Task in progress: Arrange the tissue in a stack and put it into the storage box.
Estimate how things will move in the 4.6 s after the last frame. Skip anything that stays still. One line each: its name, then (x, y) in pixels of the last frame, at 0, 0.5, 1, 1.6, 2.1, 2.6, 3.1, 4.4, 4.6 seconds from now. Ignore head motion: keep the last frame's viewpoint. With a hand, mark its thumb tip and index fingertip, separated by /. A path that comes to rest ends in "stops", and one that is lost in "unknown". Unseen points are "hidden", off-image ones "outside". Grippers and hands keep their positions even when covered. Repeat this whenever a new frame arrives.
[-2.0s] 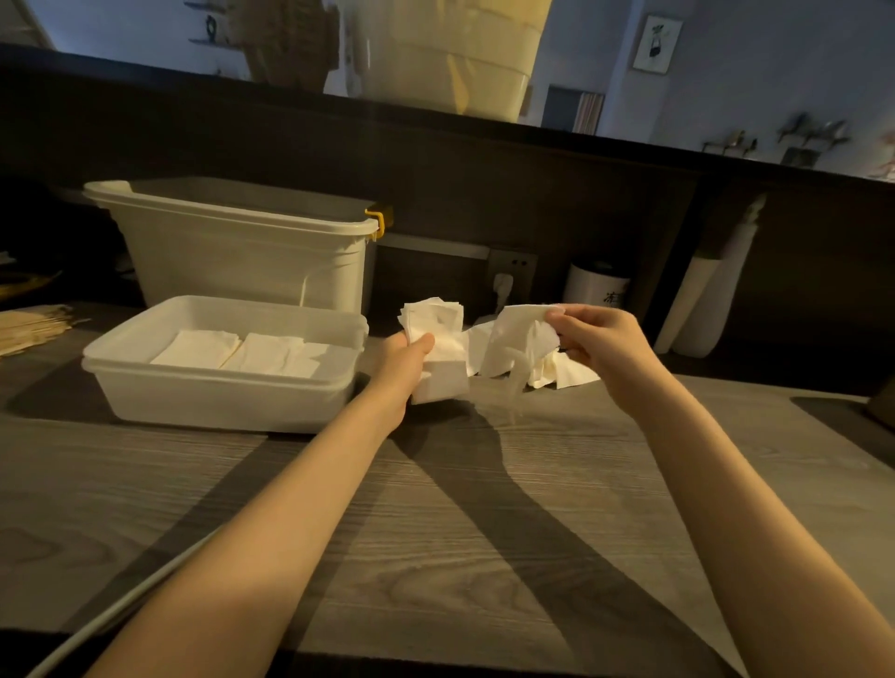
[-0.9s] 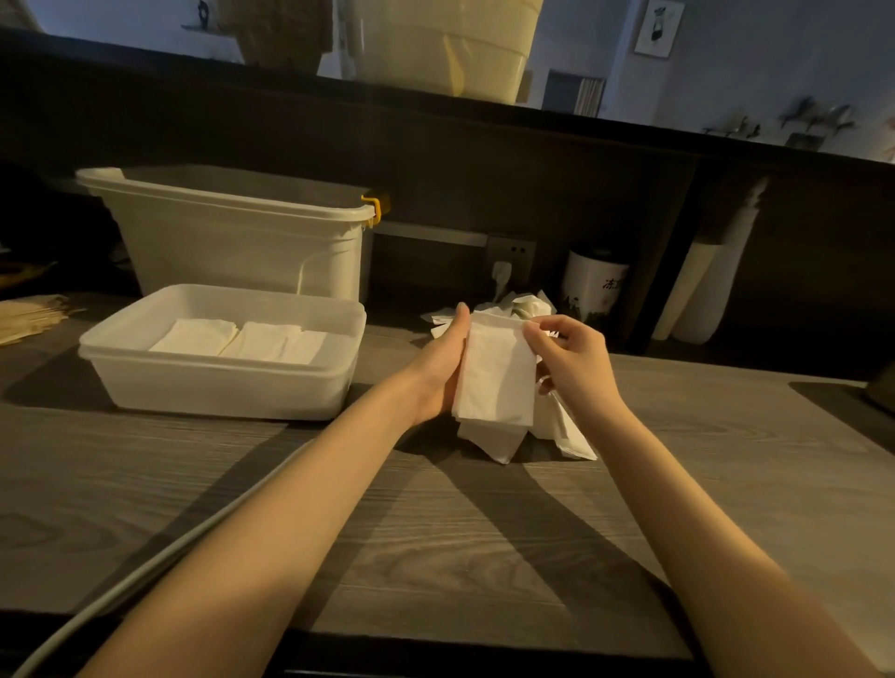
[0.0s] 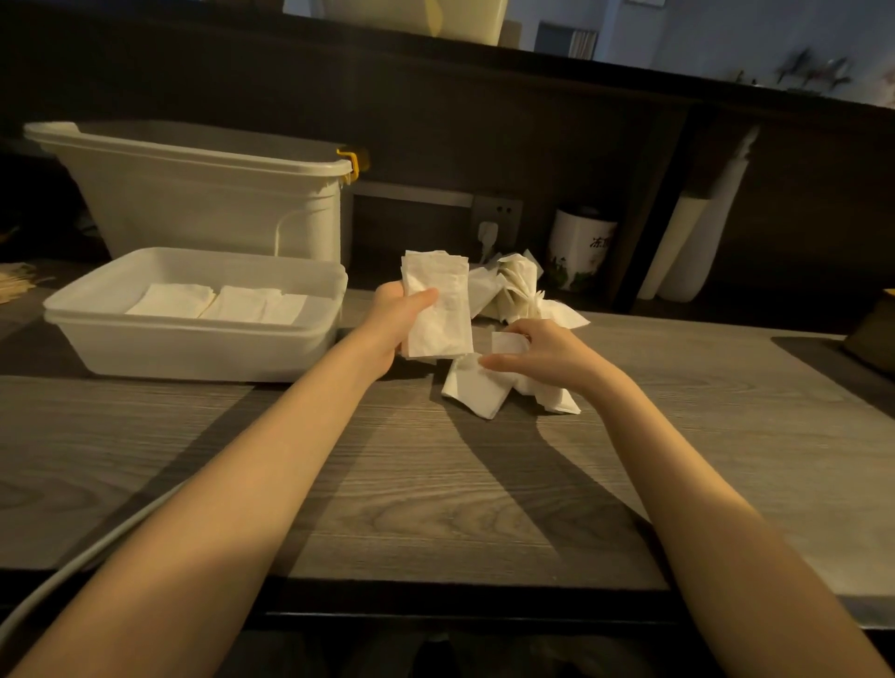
stack of folded white tissues: (436, 305) (426, 302) (464, 334) (467, 319) (479, 338) (484, 331) (502, 349) (471, 327) (477, 330)
small bunch of loose white tissues: (503, 382) (516, 362) (514, 299) (501, 298) (507, 306) (529, 346) (524, 333) (519, 306) (522, 303)
left hand: (435, 288)/(426, 282) (421, 283)/(409, 281) (446, 296)/(467, 303) (477, 314)/(457, 279) (456, 296)/(466, 304) (482, 320)/(482, 314) (496, 327)/(504, 320) (465, 316)/(465, 305) (473, 314)/(484, 304)
right hand: (477, 356)/(498, 325) (488, 333)/(501, 323) (515, 282)/(510, 283) (500, 292)/(499, 298) (498, 294)/(499, 279) (497, 296)/(505, 286) (539, 267)/(526, 281) (520, 282)/(517, 279) (521, 280)/(526, 278)

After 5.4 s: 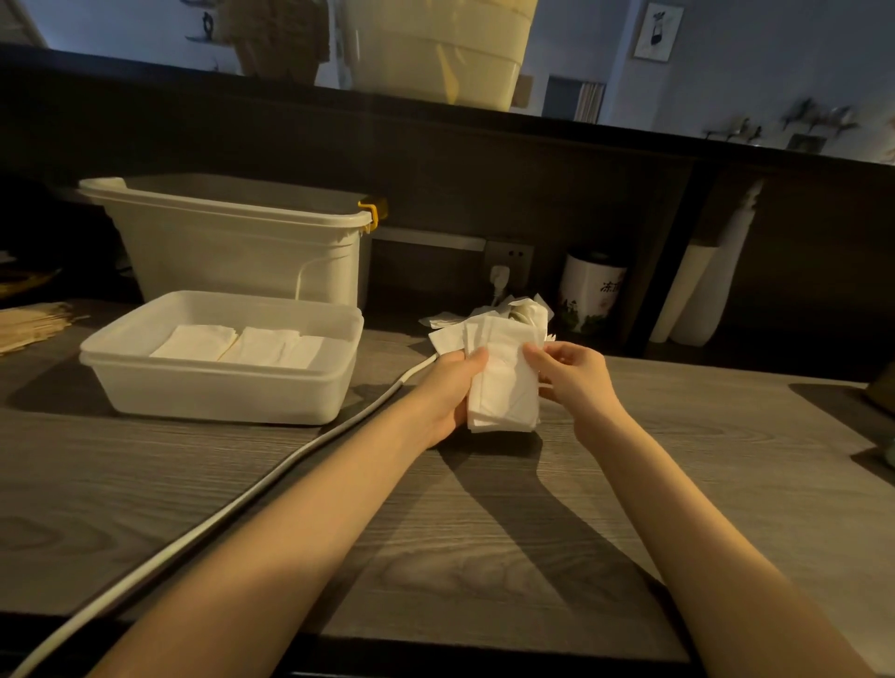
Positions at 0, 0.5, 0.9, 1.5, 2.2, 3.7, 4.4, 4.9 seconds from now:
stack of folded white tissues: (502, 375) (502, 376) (497, 371) (458, 321) (302, 321) (307, 347) stops
stack of folded white tissues: hidden hidden hidden hidden hidden (471, 335) (462, 329) (491, 342)
left hand: (486, 351)/(493, 348) (474, 347)/(492, 349) (495, 359)/(490, 343) (445, 304)/(429, 295) (285, 310)/(294, 321) (447, 303)/(457, 314) (429, 307)/(442, 311) (472, 295)/(477, 322)
right hand: (527, 343)/(525, 349) (523, 336)/(526, 342) (514, 340)/(531, 331) (460, 309)/(445, 315) (356, 284)/(346, 289) (505, 316)/(500, 303) (491, 333)/(487, 321) (501, 309)/(493, 289)

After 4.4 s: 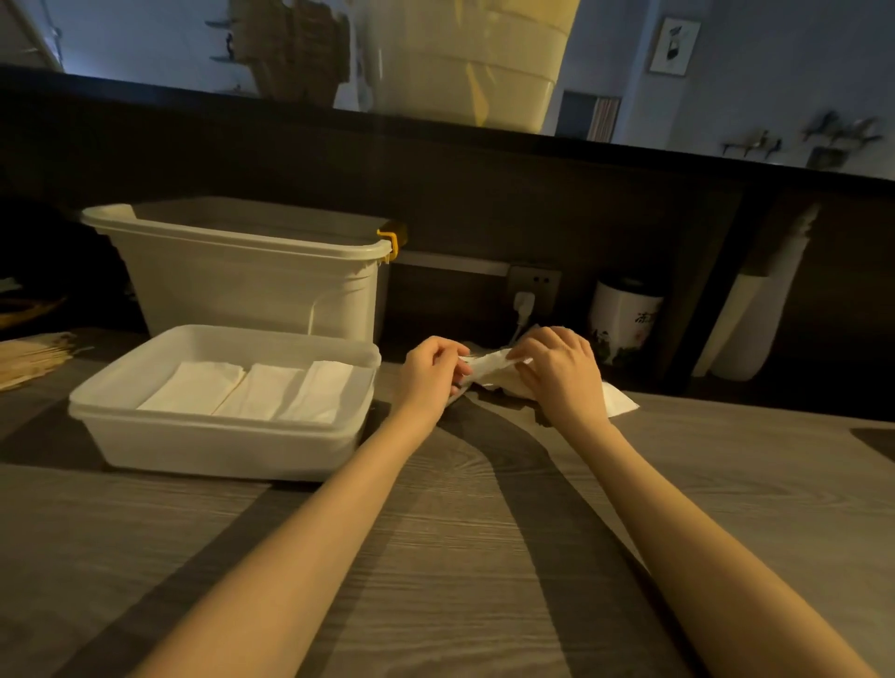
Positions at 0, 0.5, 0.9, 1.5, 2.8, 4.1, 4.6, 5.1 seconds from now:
stack of folded white tissues: (488, 368) (525, 391) (516, 396) (503, 407) (525, 436) (493, 364) (472, 370) (480, 393)
bunch of crumpled white tissues: (561, 367) (561, 367) (561, 367) (561, 367) (561, 367) (551, 372) (568, 344) (569, 361)
left hand: (453, 345)/(468, 350) (505, 339)/(509, 367) (500, 379)/(498, 370) (490, 379)/(491, 389) (536, 403)/(528, 406) (491, 351)/(484, 347) (471, 350)/(463, 345) (468, 367)/(475, 374)
right hand: (520, 372)/(515, 359) (537, 354)/(527, 331) (550, 373)/(552, 343) (559, 401)/(537, 385) (556, 385)/(555, 364) (549, 351)/(561, 330) (603, 316)/(593, 321) (594, 345)/(570, 346)

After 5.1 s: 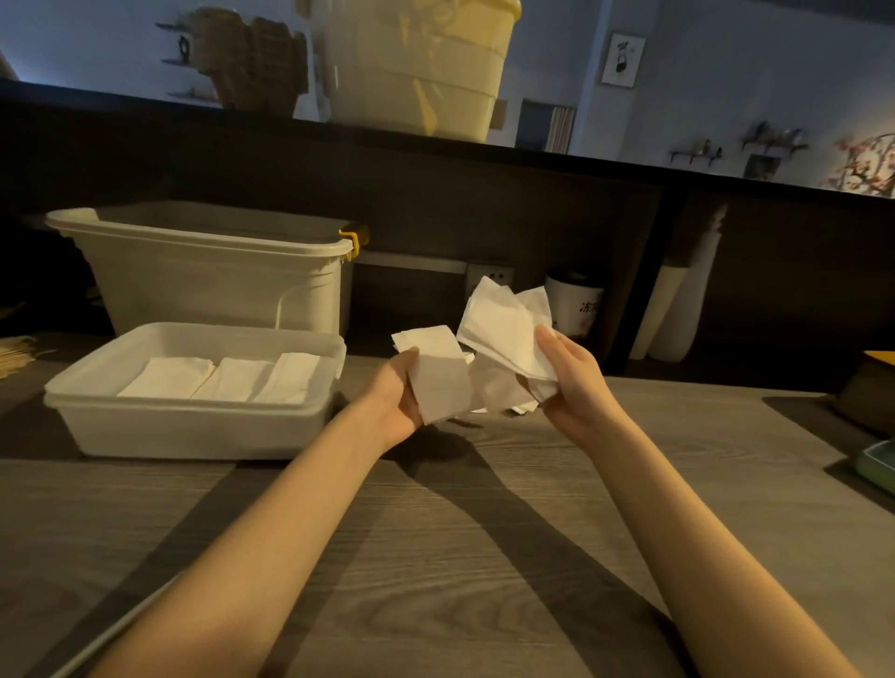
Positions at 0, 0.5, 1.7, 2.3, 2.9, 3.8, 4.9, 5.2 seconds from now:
stack of folded white tissues: (436, 373) (434, 380) (431, 378) (410, 371) (444, 376) (458, 429) (473, 428) (467, 421)
bunch of crumpled white tissues: (506, 335) (515, 336) (494, 381) (490, 398) (535, 456) stops
left hand: (425, 350)/(432, 357) (425, 354)/(429, 370) (438, 365)/(436, 360) (401, 357)/(397, 356) (435, 362)/(430, 356) (477, 389)/(484, 400) (458, 373)/(482, 393) (461, 379)/(477, 391)
right hand: (533, 326)/(514, 328) (540, 325)/(520, 322) (506, 361)/(516, 339) (517, 384)/(520, 363) (479, 378)/(492, 341) (531, 339)/(519, 331) (482, 386)/(475, 376) (529, 334)/(526, 332)

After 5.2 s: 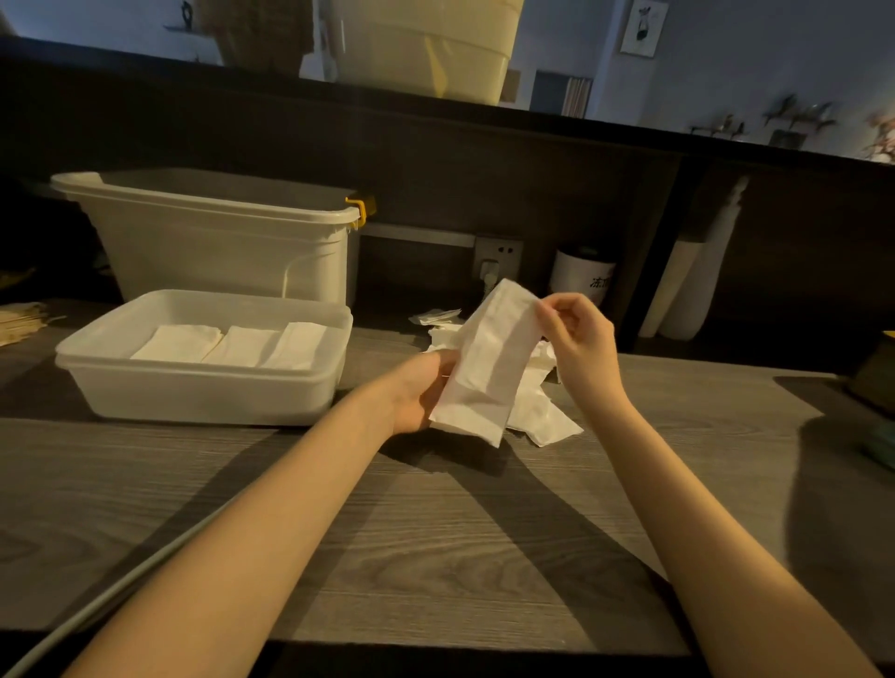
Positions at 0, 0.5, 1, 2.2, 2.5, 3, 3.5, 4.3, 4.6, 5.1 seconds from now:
stack of folded white tissues: (473, 391) (479, 380) (479, 372) (429, 350) (457, 362) (464, 352) (459, 371) (466, 361) (467, 361) (441, 349)
bunch of crumpled white tissues: (541, 414) (541, 414) (541, 414) (515, 337) (497, 344) (503, 374) (510, 344) (493, 370) (491, 371) hidden
left hand: (468, 350)/(484, 363) (481, 351)/(482, 357) (482, 356)/(477, 349) (415, 330)/(418, 332) (452, 332)/(474, 330) (455, 337)/(458, 336) (456, 348)/(458, 350) (465, 343)/(457, 338) (463, 345)/(456, 340) (428, 328)/(426, 331)
right hand: (538, 305)/(535, 303) (507, 322)/(496, 315) (522, 320)/(517, 313) (511, 336)/(521, 335) (492, 340)/(505, 341) (503, 337)/(499, 349) (519, 306)/(510, 322) (496, 344)/(505, 330) (494, 343)/(503, 333) (540, 351)/(544, 339)

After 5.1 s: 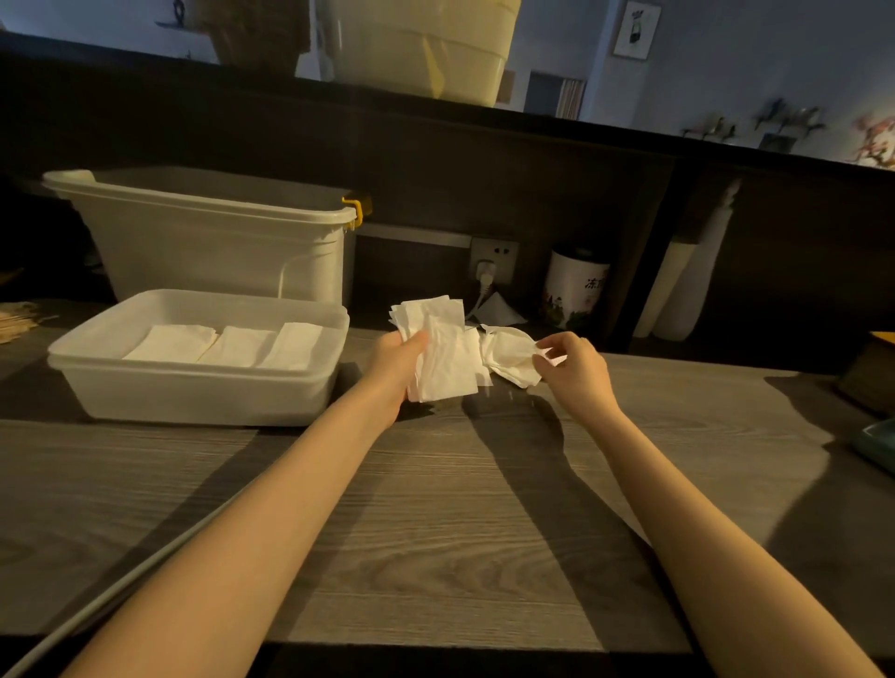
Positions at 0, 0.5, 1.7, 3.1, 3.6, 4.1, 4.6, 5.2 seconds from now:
stack of folded white tissues: (438, 350) (436, 353) (460, 382) (469, 383) (475, 376) (466, 367) (457, 371) (444, 355)
loose white tissue: (512, 355) (506, 354) (474, 356) (534, 328) (517, 389) (504, 447) (496, 450) (480, 458)
left hand: (424, 328)/(422, 331) (422, 329)/(422, 332) (448, 322)/(475, 346) (457, 353)/(465, 360) (463, 332)/(480, 348) (455, 345)/(457, 346) (458, 365)/(452, 355) (441, 345)/(429, 338)
right hand: (536, 351)/(540, 339) (512, 360)/(513, 316) (497, 347)/(496, 321) (537, 309)/(525, 306) (493, 350)/(493, 347) (484, 379)/(495, 362) (497, 393)/(484, 384) (455, 453)/(466, 419)

